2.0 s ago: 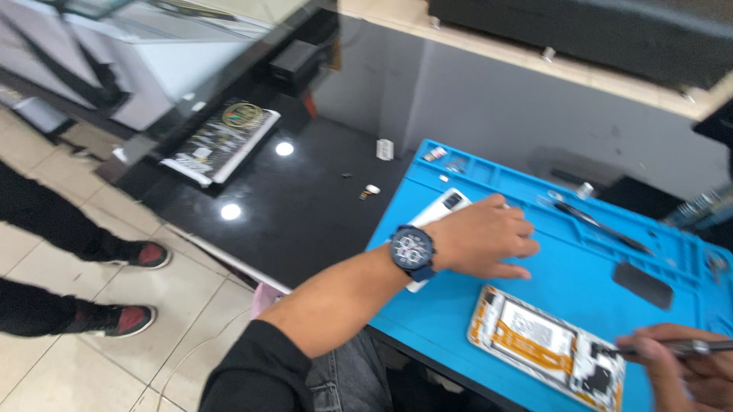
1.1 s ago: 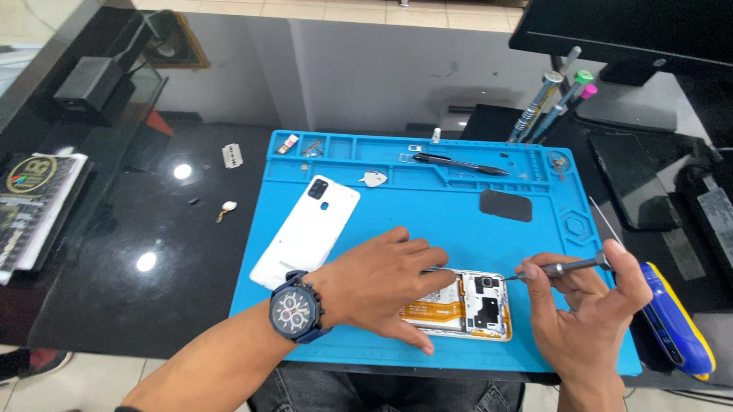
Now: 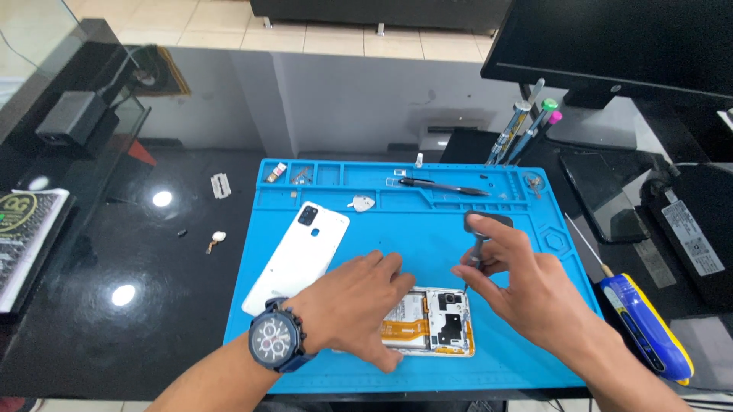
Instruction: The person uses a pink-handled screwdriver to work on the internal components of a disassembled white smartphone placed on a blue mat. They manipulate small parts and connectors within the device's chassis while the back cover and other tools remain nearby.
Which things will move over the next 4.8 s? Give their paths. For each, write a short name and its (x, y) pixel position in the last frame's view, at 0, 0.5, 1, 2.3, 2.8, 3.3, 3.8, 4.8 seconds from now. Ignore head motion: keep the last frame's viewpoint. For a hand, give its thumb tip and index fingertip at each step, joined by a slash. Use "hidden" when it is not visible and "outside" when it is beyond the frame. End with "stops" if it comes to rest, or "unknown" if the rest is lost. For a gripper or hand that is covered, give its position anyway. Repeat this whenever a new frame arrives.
pink-capped black screwdriver: (536, 136) (536, 136) (536, 136) hidden (541, 137) (561, 132) (472, 189) (478, 191)
silver-capped grey screwdriver: (475, 254) (535, 181) (560, 123) (493, 131) stops
left hand: (400, 366)/(400, 295) (401, 360)/(399, 290) (404, 361)/(404, 291) (406, 361)/(406, 290) (409, 356)/(433, 280) (410, 355)/(431, 284) (412, 355)/(429, 285) (429, 272)/(394, 213)
right hand: (465, 283)/(476, 216) (510, 187)/(514, 177) (541, 128)/(556, 121) (519, 128)/(555, 119) (519, 154)/(527, 151) (550, 131)/(554, 127) (458, 199)/(453, 178) (460, 202)/(462, 179)

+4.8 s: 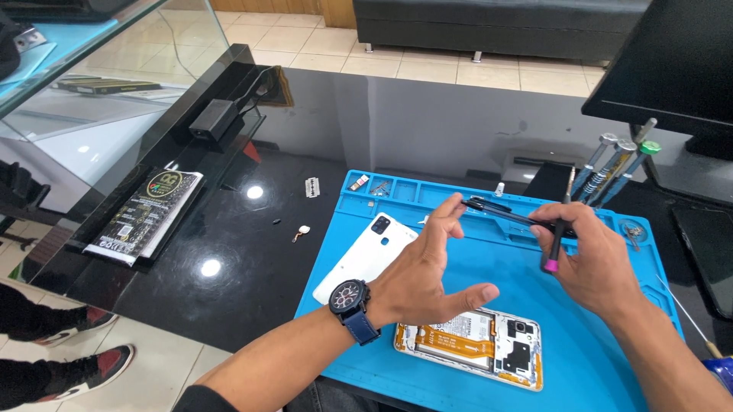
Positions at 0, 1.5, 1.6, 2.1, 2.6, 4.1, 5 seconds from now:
pink-capped black screwdriver: (559, 229) (561, 223) (559, 221) (551, 227) (595, 234) (566, 296) (591, 311)
left hand: (491, 296)/(464, 234) (261, 210)/(270, 213) (266, 210)/(274, 214) (300, 202)/(297, 202) (277, 193)/(276, 184) (277, 219)/(277, 218) (263, 213)/(262, 205)
right hand: (536, 236)/(542, 214) (546, 231)/(550, 208) (545, 234)/(547, 209) (536, 236)/(542, 209) (565, 227)/(545, 215) (548, 313)/(569, 262) (575, 323)/(586, 269)

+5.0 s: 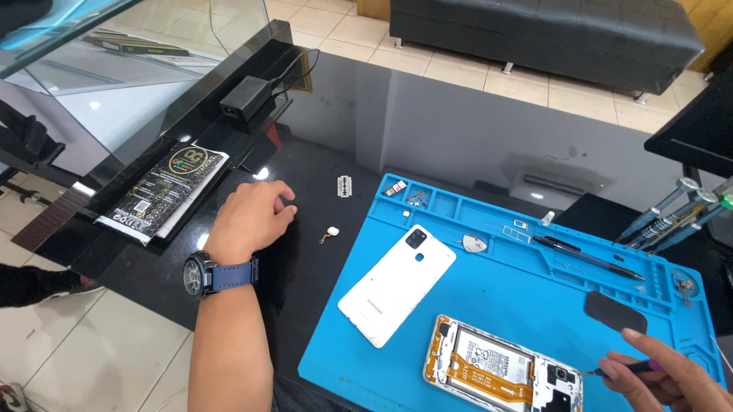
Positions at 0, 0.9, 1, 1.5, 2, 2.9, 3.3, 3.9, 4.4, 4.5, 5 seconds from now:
pink-capped black screwdriver: (630, 367) (618, 359) (619, 356) (594, 320) (617, 335) (619, 336) (618, 333) (623, 332) (634, 334) stops
opened smartphone chassis: (502, 373) (503, 382) (503, 380) (496, 352) (500, 352) (514, 362) (519, 359) (512, 360) (506, 363) (507, 363) (499, 364)
left hand: (292, 211)/(291, 201) outside/(523, 353) outside/(521, 358) (524, 403)/(518, 335) (530, 407)/(532, 330) outside/(548, 338) (550, 399)/(550, 337) (555, 374)/(551, 337) (590, 357)/(587, 351) (593, 356)/(584, 353) (575, 338)/(583, 347)
right hand: (610, 377)/(629, 321) (605, 376)/(620, 316) (598, 372)/(621, 312) (584, 335)/(579, 285) (608, 352)/(609, 297) (594, 356)/(616, 303) (596, 349)/(615, 294) (599, 346)/(623, 290) (615, 345)/(619, 301) (602, 346)/(615, 290) (597, 353)/(624, 293)

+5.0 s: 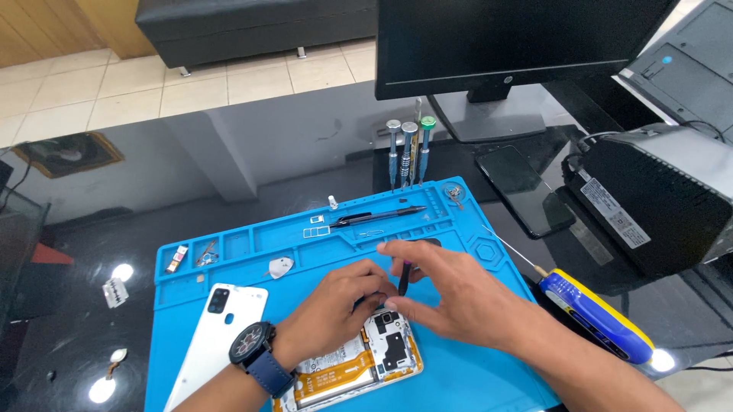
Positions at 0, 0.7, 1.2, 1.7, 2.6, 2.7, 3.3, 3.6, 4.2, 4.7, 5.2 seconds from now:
pink-capped black screwdriver: (404, 278) (403, 275) (404, 276) (404, 277) (404, 285) (404, 277) (405, 274) (404, 273) (423, 255) (440, 238) (440, 237)
right hand: (394, 308)/(381, 248) (401, 297)/(382, 243) (403, 296)/(384, 245) (402, 297)/(385, 249) (390, 306)/(380, 262) (398, 295)/(378, 253) (405, 299)/(380, 237) (403, 298)/(384, 238) (417, 281)/(407, 216) (432, 260)/(429, 194) (432, 261)/(429, 191)

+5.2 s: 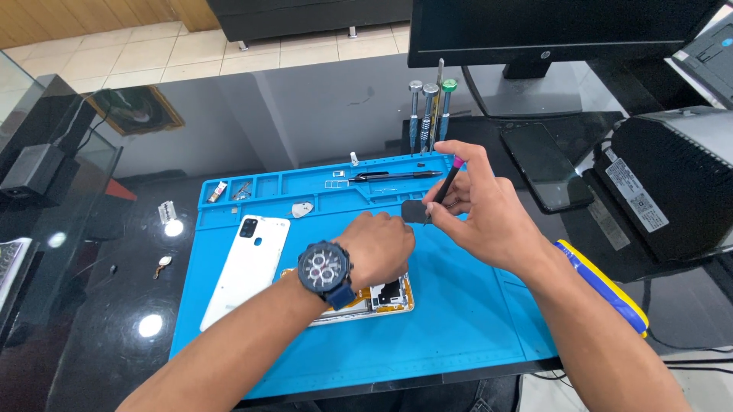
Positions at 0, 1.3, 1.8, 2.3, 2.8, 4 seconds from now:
pink-capped black screwdriver: (444, 188) (410, 218) (412, 218) (410, 220) (404, 226) (421, 206)
left hand: (401, 259)/(392, 254) (379, 254)/(389, 255) (379, 256)/(389, 256) (378, 256)/(388, 255) (382, 257)/(388, 255) (394, 255)/(398, 251)
right hand: (434, 210)/(439, 144) (405, 241)/(397, 191) (407, 241)/(398, 191) (409, 245)/(396, 192) (402, 243)/(391, 190) (412, 226)/(412, 169)

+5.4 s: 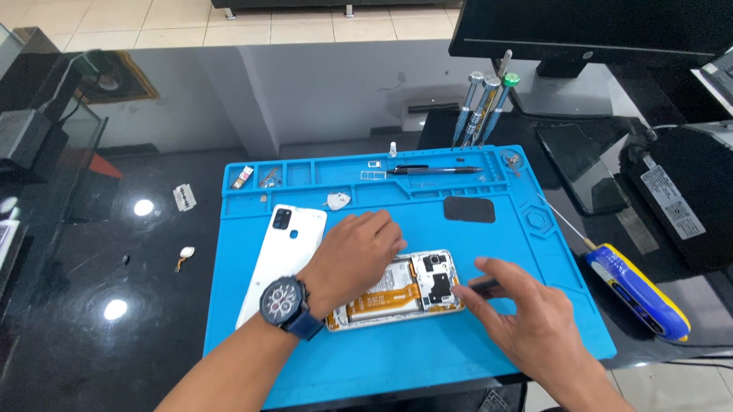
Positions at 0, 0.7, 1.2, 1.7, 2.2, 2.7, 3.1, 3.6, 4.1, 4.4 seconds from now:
pink-capped black screwdriver: (481, 285) (481, 293) (493, 296) (491, 293) (485, 288) (479, 286) (483, 300) (493, 300) (478, 303) (476, 299)
opened smartphone chassis: (391, 291) (391, 294) (392, 295) (392, 295) (392, 295) (394, 289) (396, 303) stops
left hand: (406, 249)/(394, 245) (418, 257)/(413, 253) (487, 235)/(472, 239) (521, 218)/(521, 217) (518, 212)/(530, 202) (403, 339)/(407, 261) (404, 343)/(406, 285) (409, 367)/(444, 302) (434, 338)/(438, 319) (440, 344)/(425, 344)
right hand: (460, 301)/(483, 265) (461, 301)/(485, 261) (468, 302)/(512, 280) (465, 303)/(501, 273) (467, 305)/(502, 270) (462, 302)/(498, 271) (470, 312)/(500, 285) (472, 308)/(509, 281) (460, 314)/(490, 278) (462, 314)/(484, 274)

